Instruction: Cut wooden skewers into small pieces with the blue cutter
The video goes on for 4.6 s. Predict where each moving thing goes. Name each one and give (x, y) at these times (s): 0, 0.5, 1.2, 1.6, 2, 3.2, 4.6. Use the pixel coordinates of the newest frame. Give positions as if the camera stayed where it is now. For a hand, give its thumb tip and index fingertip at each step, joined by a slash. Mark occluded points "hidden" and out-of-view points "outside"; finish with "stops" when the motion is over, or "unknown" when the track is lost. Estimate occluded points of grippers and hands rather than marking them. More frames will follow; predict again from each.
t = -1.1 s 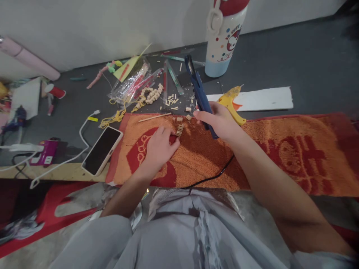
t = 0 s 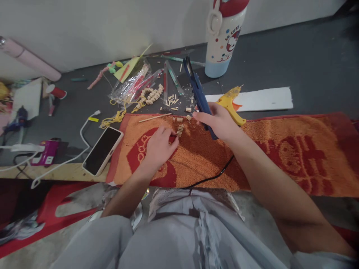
long wooden skewer: (155, 117) (155, 117) (155, 117) (155, 117) (165, 115) (165, 113) (168, 139)
left hand: (177, 138)/(174, 136) (176, 137)/(175, 137) (176, 137)/(174, 136) (172, 134)/(173, 133) (163, 115)/(163, 116) (162, 116)/(162, 116) (168, 141)/(170, 141)

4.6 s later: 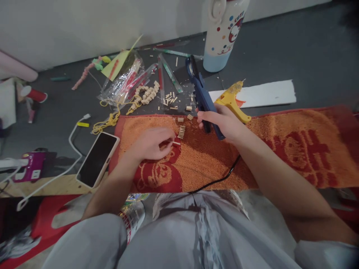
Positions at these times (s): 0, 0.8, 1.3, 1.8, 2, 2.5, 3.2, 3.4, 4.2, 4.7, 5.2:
left hand: (171, 144)/(172, 144) (175, 140)/(174, 141) (176, 141)/(174, 141) (176, 141)/(174, 141) (176, 140)/(174, 140) (176, 140)/(176, 140) (176, 139)/(178, 137) (176, 140)/(179, 137) (176, 140)/(178, 140) (175, 140)/(176, 141) (173, 140)/(174, 139)

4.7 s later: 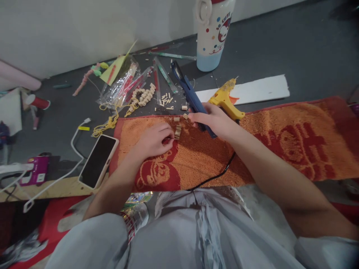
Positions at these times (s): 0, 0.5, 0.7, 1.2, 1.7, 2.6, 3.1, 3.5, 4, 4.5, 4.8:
blue cutter: (191, 97) (191, 98) (191, 98) (175, 118) (172, 122) (173, 120) stops
long wooden skewer: (169, 139) (168, 139) (165, 136) (134, 110) hidden hidden hidden hidden hidden hidden hidden
left hand: (171, 139)/(172, 140) (169, 139)/(170, 139) (166, 137)/(167, 137) (134, 114)/(134, 112) (145, 104)/(145, 102) (148, 107)/(152, 105) (147, 109)/(148, 113) (147, 109)/(148, 114) (147, 111)/(149, 116) (147, 111)/(150, 114) (147, 111)/(152, 113)
right hand: (187, 116)/(191, 116) (186, 116)/(190, 116) (186, 116)/(189, 116) (177, 140)/(178, 131) (175, 146)/(177, 140) (172, 142)/(178, 139) (172, 139)/(181, 137) (172, 140)/(179, 137) (173, 141)/(177, 138) (172, 139)/(182, 135) (172, 139)/(181, 136)

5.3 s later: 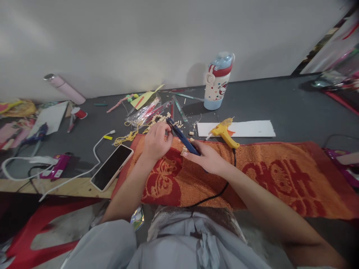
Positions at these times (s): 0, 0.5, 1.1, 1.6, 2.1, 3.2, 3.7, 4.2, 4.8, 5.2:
blue cutter: (183, 138) (201, 124) (200, 125) (199, 125) (199, 125) (184, 139) stops
long wooden skewer: hidden (177, 144) hidden hidden hidden (159, 128) stops
left hand: (167, 131)/(170, 131) (178, 145)/(180, 145) (183, 146)/(186, 146) (183, 145)/(185, 146) (183, 145)/(184, 146) (165, 131)/(158, 127) (166, 137)/(157, 130) stops
right hand: (182, 154)/(188, 153) (196, 134)/(200, 141) (195, 134)/(199, 140) (195, 134)/(198, 140) (194, 135)/(199, 140) (185, 153)/(189, 144) (185, 157)/(188, 143) (185, 156)/(188, 144) (185, 155)/(189, 146) (186, 155)/(189, 146)

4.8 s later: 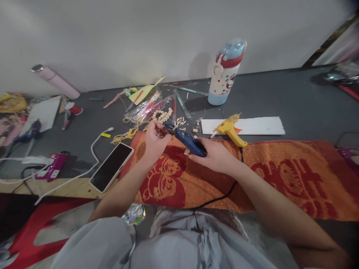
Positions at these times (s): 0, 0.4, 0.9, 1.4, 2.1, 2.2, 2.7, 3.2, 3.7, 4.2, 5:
blue cutter: (186, 139) (187, 140) (187, 140) (188, 137) (188, 136) (188, 136) (189, 136) (195, 126) (191, 133) (195, 126) (188, 137)
long wooden skewer: (160, 128) (161, 128) (160, 128) (163, 126) (169, 134) (169, 134) (168, 134) (171, 121) (162, 131) (173, 121) (166, 127)
left hand: (171, 136)/(160, 129) (171, 136)/(160, 129) (170, 135)/(159, 129) (173, 130)/(167, 128) (172, 134)/(174, 139) (172, 134)/(173, 140) (171, 131)/(173, 137) (197, 138)/(193, 133) (207, 143)/(196, 133) (190, 137)/(187, 132) (174, 131)/(176, 132)
right hand: (190, 155)/(193, 145) (190, 155)/(193, 145) (190, 154)/(193, 145) (190, 151)/(196, 143) (190, 152)/(194, 142) (190, 152)/(195, 142) (190, 152)/(196, 144) (194, 142)/(195, 141) (195, 151)/(190, 139) (194, 143)/(197, 139) (193, 155)/(193, 146)

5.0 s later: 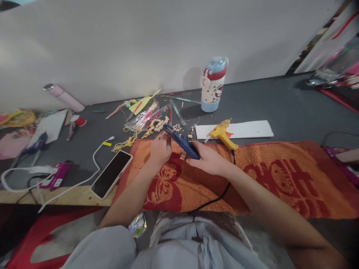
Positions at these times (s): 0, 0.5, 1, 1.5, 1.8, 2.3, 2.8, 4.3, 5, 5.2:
right hand: (187, 159)/(187, 151) (189, 155)/(191, 143) (191, 155)/(191, 140) (190, 155)/(191, 141) (190, 155)/(191, 142) (190, 154)/(192, 144) (188, 154)/(192, 146) (190, 155)/(191, 140) (191, 157)/(189, 147) (193, 156)/(191, 139)

